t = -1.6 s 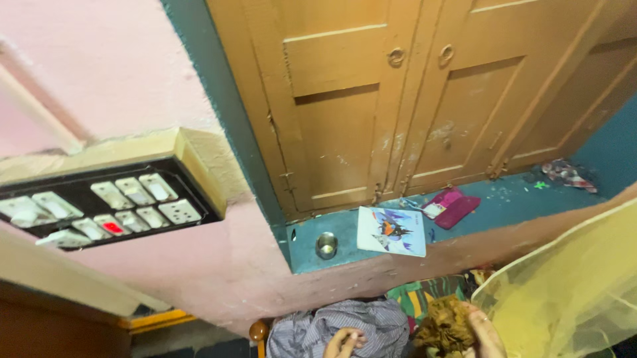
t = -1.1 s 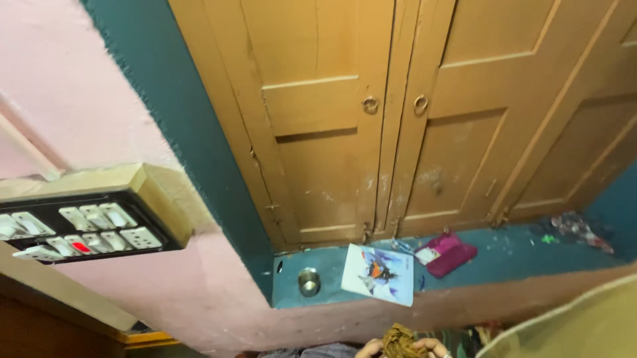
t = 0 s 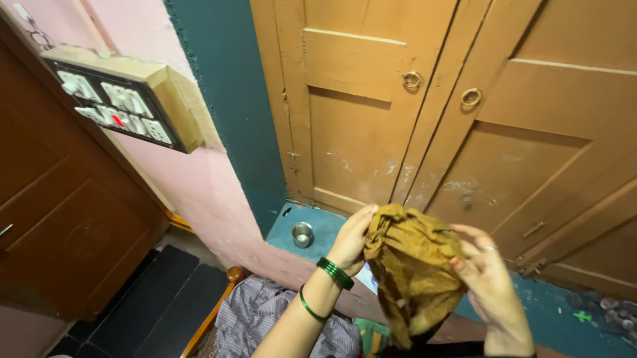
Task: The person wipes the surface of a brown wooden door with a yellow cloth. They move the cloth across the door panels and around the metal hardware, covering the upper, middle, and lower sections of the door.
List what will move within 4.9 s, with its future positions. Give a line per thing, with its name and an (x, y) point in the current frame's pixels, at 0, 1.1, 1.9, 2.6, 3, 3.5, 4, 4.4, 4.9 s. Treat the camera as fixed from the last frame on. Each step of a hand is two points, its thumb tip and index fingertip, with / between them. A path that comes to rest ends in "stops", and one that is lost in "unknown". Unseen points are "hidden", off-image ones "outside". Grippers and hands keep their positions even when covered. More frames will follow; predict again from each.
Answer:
yellow cloth: (414, 264) (373, 194) (448, 111) (439, 27) outside outside outside outside outside
left hand: (374, 209)/(384, 213) (330, 217)/(348, 179) (370, 216)/(383, 200) (354, 139)/(353, 117) (337, 17)/outside outside outside outside outside
right hand: (456, 261)/(454, 233) (413, 194)/(420, 170) (532, 27)/outside outside outside outside outside outside unknown

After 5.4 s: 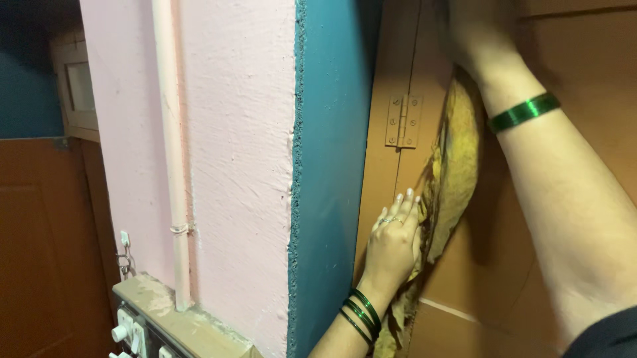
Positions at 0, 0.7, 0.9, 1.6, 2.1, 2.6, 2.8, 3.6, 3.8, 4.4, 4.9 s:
yellow cloth: (451, 174) (410, 179) (418, 177) (448, 114) (461, 111) (477, 105) (502, 93) (629, 165) outside outside outside
left hand: (416, 223)/(416, 199) (396, 232)/(405, 217) (401, 238)/(402, 242) (399, 118)/(402, 90) (406, 77)/(414, 60) (406, 70)/(410, 60) (417, 74)/(419, 62) (603, 83)/(629, 37) (626, 114)/outside outside outside
right hand: (433, 36)/(417, 24) (379, 5)/outside (393, 9)/outside outside outside outside outside outside outside outside outside

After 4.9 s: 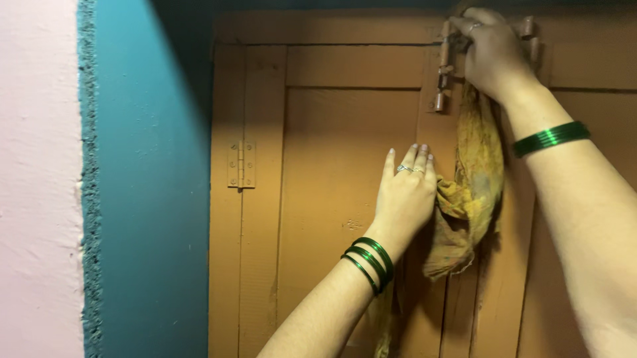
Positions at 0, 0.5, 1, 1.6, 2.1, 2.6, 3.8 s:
yellow cloth: (468, 194) (461, 228) (467, 213) (459, 209) (458, 204) (447, 213) (426, 254)
left hand: (424, 179)/(427, 154) (426, 182)/(427, 155) (427, 180)/(426, 153) (422, 180)/(424, 155) (422, 185)/(424, 157) (419, 186)/(423, 157) (417, 199)/(422, 176)
right hand: (481, 50)/(465, 19) (475, 117)/(463, 86) (484, 92)/(466, 34) (479, 78)/(468, 30) (484, 75)/(479, 52) (430, 56)/(445, 37) (406, 98)/(415, 96)

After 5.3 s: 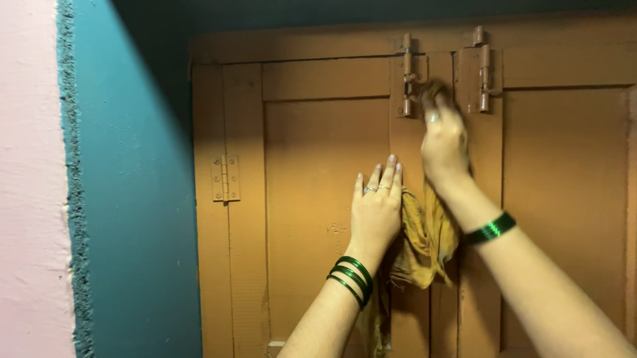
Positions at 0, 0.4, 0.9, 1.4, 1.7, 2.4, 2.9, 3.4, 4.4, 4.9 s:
yellow cloth: (423, 239) (431, 226) (434, 218) (426, 227) (417, 259) (395, 275) (393, 284) (383, 250) (406, 284) (376, 309)
left hand: (392, 195)/(395, 164) (391, 194)/(396, 163) (390, 193)/(396, 162) (388, 193)/(394, 163) (387, 209)/(389, 178) (356, 227)/(356, 214) (358, 232)/(358, 218) (344, 232)/(344, 217) (359, 252)/(362, 236) (336, 261)/(344, 244)
right hand: (434, 112)/(433, 94) (435, 67)/(448, 51) (434, 44)/(446, 30) (432, 72)/(445, 58) (432, 175)/(437, 141) (394, 153)/(412, 122) (367, 179)/(380, 142) (348, 93)/(376, 54) (390, 140)/(429, 106) (369, 210)/(369, 184)

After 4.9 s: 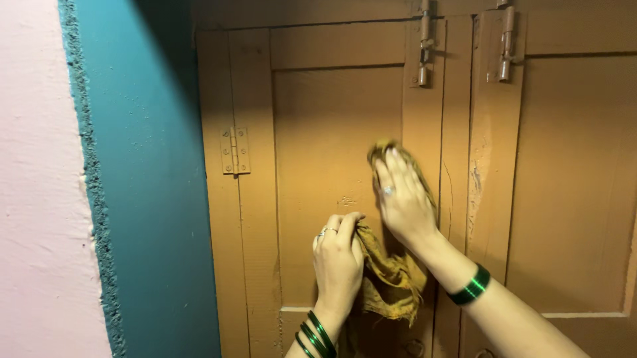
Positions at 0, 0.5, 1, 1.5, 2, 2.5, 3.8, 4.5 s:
yellow cloth: (390, 278) (354, 259) (339, 249) (296, 244) (326, 216) (296, 229) (249, 207) (269, 242)
left hand: (352, 233)/(360, 216) (321, 238)/(328, 221) (291, 228)/(299, 212) (249, 236)/(257, 218) (270, 228)/(277, 209) (253, 227)/(258, 213) (210, 238)/(208, 218) (246, 250)/(246, 242)
right hand: (383, 184)/(384, 158) (340, 109)/(377, 83) (343, 95)/(377, 74) (291, 94)/(278, 65) (387, 51)/(380, 4) (299, 52)/(299, 16) (210, 67)/(217, 75) (213, 116)/(207, 94)

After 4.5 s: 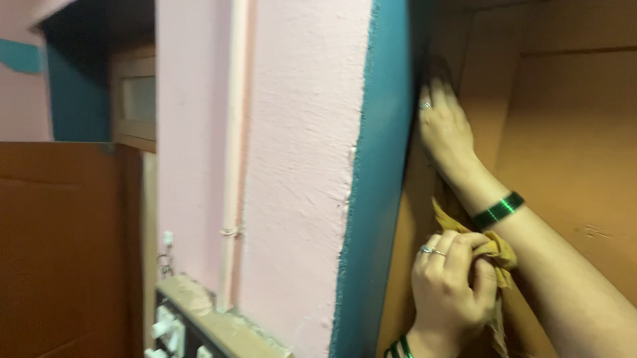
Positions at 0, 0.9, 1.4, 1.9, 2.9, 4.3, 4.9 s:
yellow cloth: (483, 249) (469, 272) (461, 285) (469, 275) (443, 308) (443, 308) (444, 319)
left hand: (481, 253)/(481, 244) (428, 279)/(429, 271) (449, 271)/(448, 264) (453, 280)/(454, 272) (417, 272)/(421, 260) (410, 273)/(417, 261) (411, 291)/(419, 278)

